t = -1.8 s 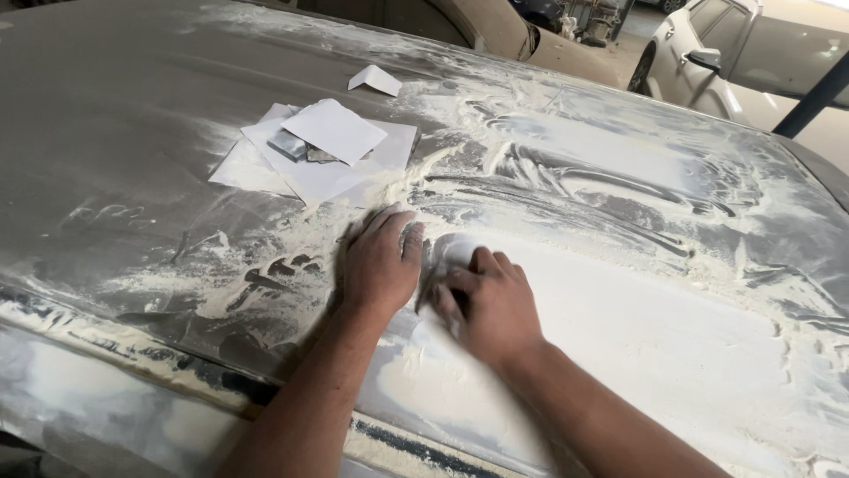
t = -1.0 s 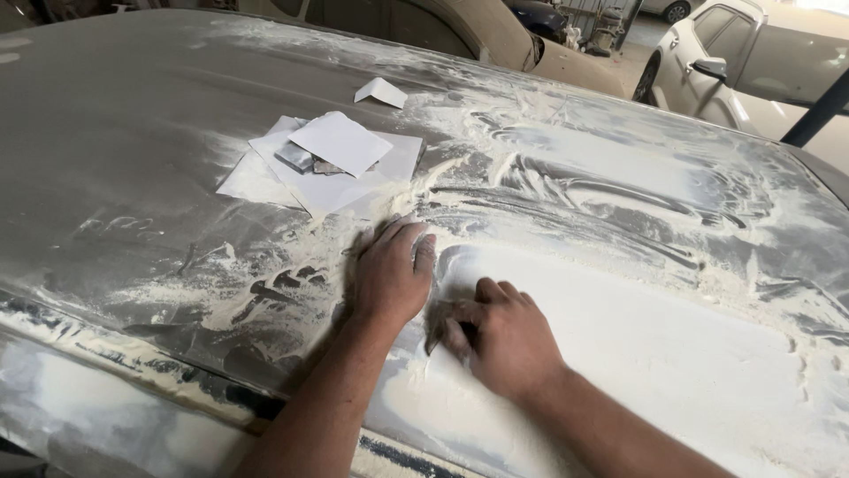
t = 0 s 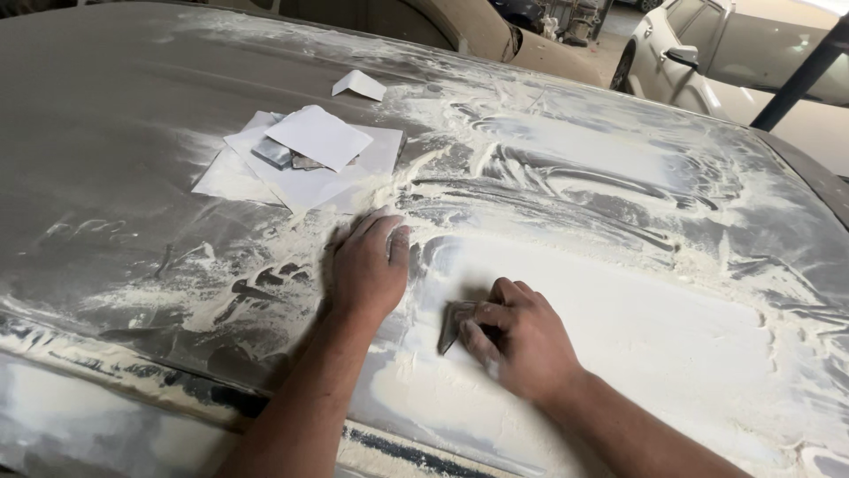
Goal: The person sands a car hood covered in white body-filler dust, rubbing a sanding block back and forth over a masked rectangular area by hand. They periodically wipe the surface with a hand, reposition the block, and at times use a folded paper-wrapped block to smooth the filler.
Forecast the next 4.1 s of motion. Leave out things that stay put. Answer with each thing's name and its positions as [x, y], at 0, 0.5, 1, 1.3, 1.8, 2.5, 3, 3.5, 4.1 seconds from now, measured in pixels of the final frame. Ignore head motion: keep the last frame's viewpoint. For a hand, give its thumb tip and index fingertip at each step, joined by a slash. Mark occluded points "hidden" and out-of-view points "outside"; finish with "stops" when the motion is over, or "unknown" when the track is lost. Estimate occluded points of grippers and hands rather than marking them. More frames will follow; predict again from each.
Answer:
dark sanding block wrapped in white sandpaper: [460, 323] [482, 286] [519, 338] [513, 322] [695, 375] [574, 357] [569, 370] [506, 294] [510, 327]
left hand: [404, 230]/[396, 218] [407, 234]/[402, 221] [417, 239]/[410, 228] [441, 251]/[428, 224] outside/[598, 395] [578, 406]/[582, 325] [578, 411]/[569, 353] [509, 299]/[503, 276] [518, 327]/[518, 306]
right hand: [461, 315]/[461, 308] [498, 307]/[498, 292] [513, 325]/[509, 302] [523, 326]/[521, 313] [699, 363]/[698, 366] [695, 325]/[696, 305] [725, 363]/[736, 342] [712, 330]/[727, 311] [695, 330]/[695, 311]

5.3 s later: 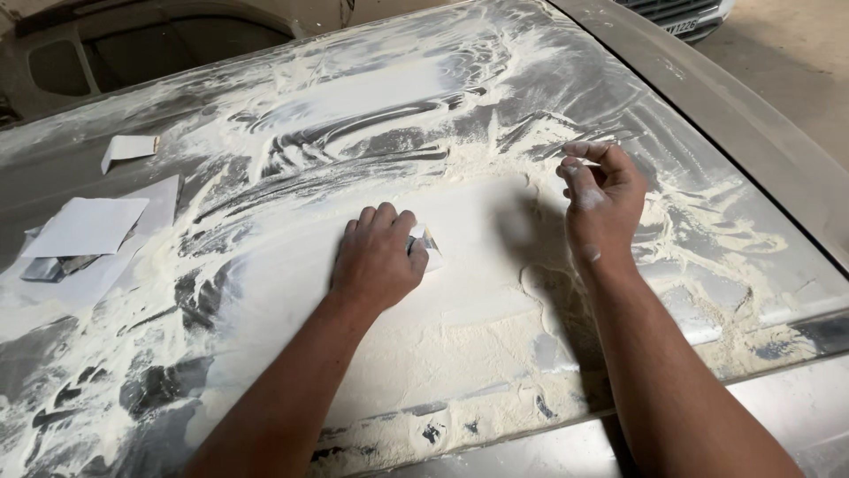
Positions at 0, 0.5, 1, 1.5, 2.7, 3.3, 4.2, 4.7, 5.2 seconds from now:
dark sanding block wrapped in white sandpaper: [418, 248] [471, 282] [494, 247] [508, 234] [490, 255] [491, 248] [490, 233] [490, 265] [477, 257]
left hand: [418, 257]/[407, 240] [471, 274]/[462, 247] [503, 253]/[490, 236] [513, 249]/[498, 222] [507, 285]/[474, 207] [481, 278]/[472, 209] [476, 271]/[468, 209] [475, 286]/[466, 220] [463, 289]/[458, 226]
right hand: [576, 167]/[571, 157] [601, 158]/[596, 154] [596, 160]/[592, 159] [595, 162]/[589, 160] [514, 296]/[505, 226] [521, 281]/[511, 214] [524, 275]/[519, 209] [522, 287]/[512, 221] [509, 294]/[495, 229]

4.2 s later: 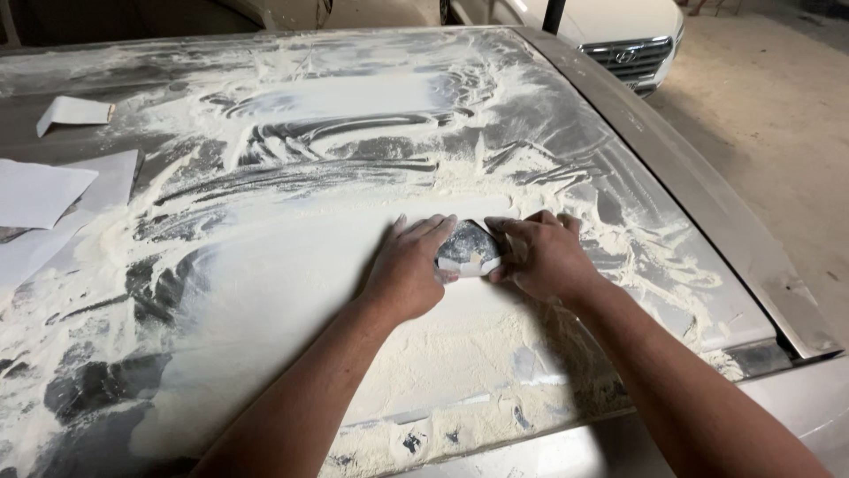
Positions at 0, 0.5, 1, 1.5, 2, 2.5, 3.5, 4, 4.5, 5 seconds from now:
dark sanding block wrapped in white sandpaper: [467, 250] [464, 281] [453, 271] [449, 251] [460, 281] [460, 272] [458, 285] [443, 297] [406, 265] [377, 289]
left hand: [452, 285]/[449, 225] [448, 300]/[446, 235] [438, 301]/[439, 240] [430, 290]/[429, 232] [444, 304]/[441, 238] [447, 305]/[447, 236] [443, 317]/[443, 246] [428, 325]/[429, 251] [394, 303]/[394, 240] [366, 317]/[367, 245]
right hand: [495, 293]/[495, 231] [492, 305]/[487, 241] [480, 310]/[472, 247] [481, 295]/[477, 231] [487, 297]/[476, 238] [494, 308]/[490, 247] [485, 310]/[482, 245] [474, 317]/[465, 247] [445, 308]/[441, 247] [416, 312]/[405, 250]

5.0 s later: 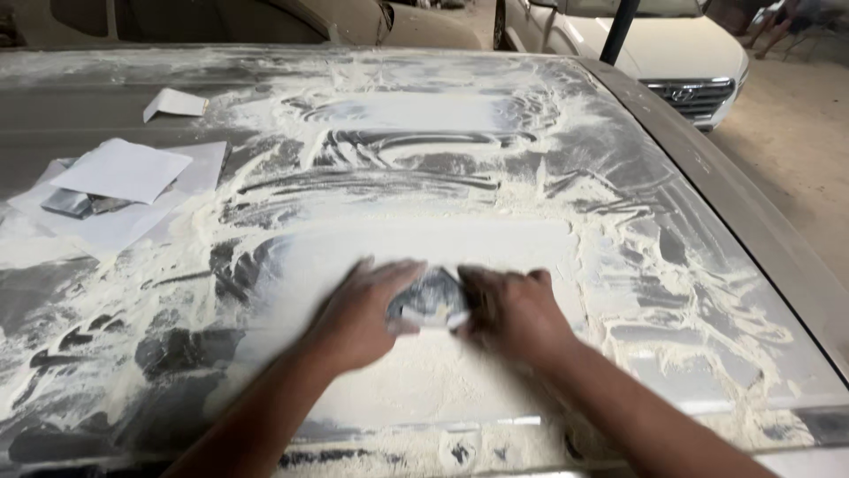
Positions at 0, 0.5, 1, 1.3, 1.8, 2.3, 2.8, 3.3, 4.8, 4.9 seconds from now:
dark sanding block wrapped in white sandpaper: [430, 299] [402, 304] [374, 269] [346, 279] [321, 284] [300, 311] [301, 276] [332, 292] [643, 287] [640, 286]
left hand: [417, 324]/[426, 255] [384, 332]/[397, 267] [364, 308]/[368, 243] [337, 313]/[345, 248] [308, 319]/[316, 254] [296, 333]/[306, 254] [287, 315]/[297, 248] [322, 321]/[328, 256] [654, 419]/[608, 317] [609, 380]/[569, 300]
right hand: [465, 326]/[460, 264] [433, 324]/[434, 262] [406, 310]/[410, 255] [391, 319]/[392, 273] [359, 323]/[370, 266] [328, 321]/[344, 273] [344, 314]/[349, 262] [359, 326]/[365, 259] [661, 318]/[700, 288] [656, 321]/[695, 291]

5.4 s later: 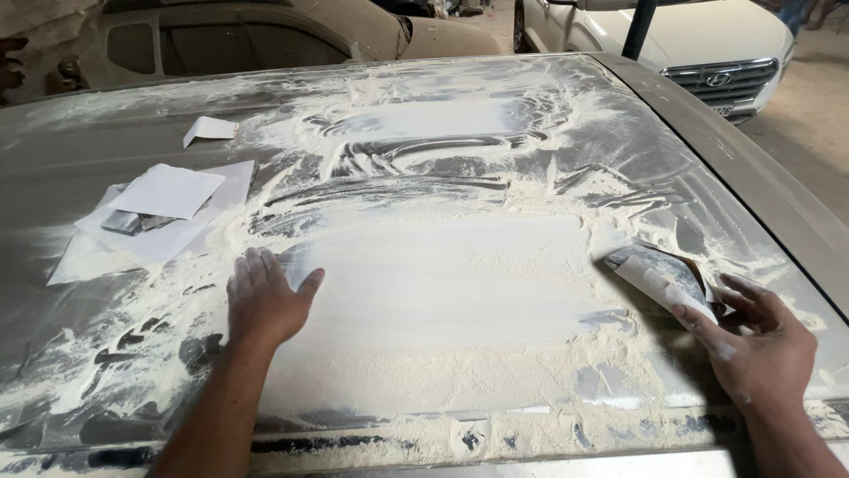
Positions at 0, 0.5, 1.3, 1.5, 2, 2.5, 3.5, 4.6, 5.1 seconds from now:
dark sanding block wrapped in white sandpaper: [662, 280] [671, 285] [713, 285] [599, 282] [445, 295] [468, 314] [435, 311] [361, 246] [364, 234]
left hand: [324, 269]/[266, 243] [584, 278]/[533, 228] [457, 284]/[432, 236] [375, 290]/[345, 244] [384, 316]/[357, 280] [450, 345]/[447, 328] [426, 340]/[424, 302] [352, 266]/[353, 227] [358, 254]/[350, 217]
right hand: [681, 317]/[724, 287] [691, 317]/[736, 290] [763, 297]/[766, 285] [645, 293]/[643, 271] [473, 278]/[458, 246] [468, 319]/[474, 272] [444, 354]/[460, 291] [381, 270]/[370, 239] [395, 253]/[364, 219]

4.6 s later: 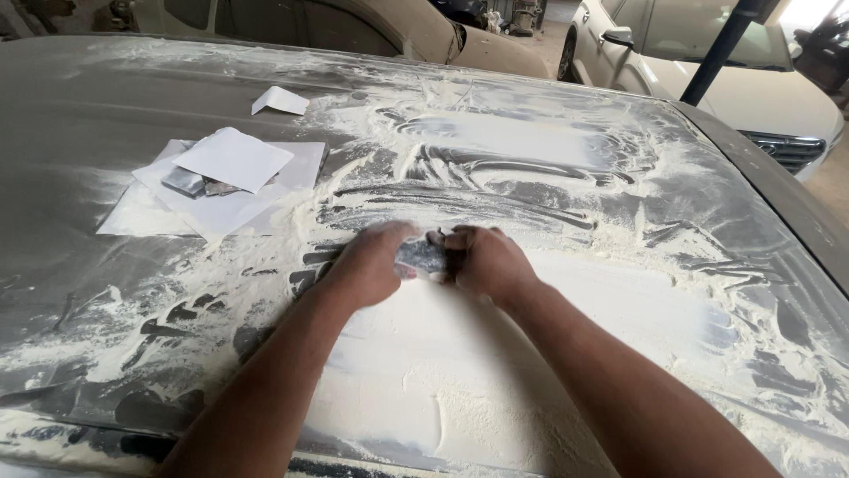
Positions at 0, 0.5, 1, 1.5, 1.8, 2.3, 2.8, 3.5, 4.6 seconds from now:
dark sanding block wrapped in white sandpaper: [424, 255] [428, 242] [423, 267] [424, 306] [420, 251] [438, 238] [451, 238] [485, 335] [529, 295]
left hand: [412, 275]/[419, 234] [418, 262]/[416, 222] [415, 288]/[416, 243] [410, 335]/[423, 252] [414, 277]/[419, 207] [439, 264]/[441, 199] [445, 262]/[451, 204] [449, 349]/[476, 288] [508, 320]/[525, 261]
right hand: [441, 285]/[434, 250] [455, 269]/[429, 227] [455, 285]/[439, 252] [456, 332]/[431, 290] [442, 276]/[429, 234] [460, 265]/[445, 226] [475, 261]/[458, 222] [510, 355]/[491, 307] [556, 318]/[540, 281]

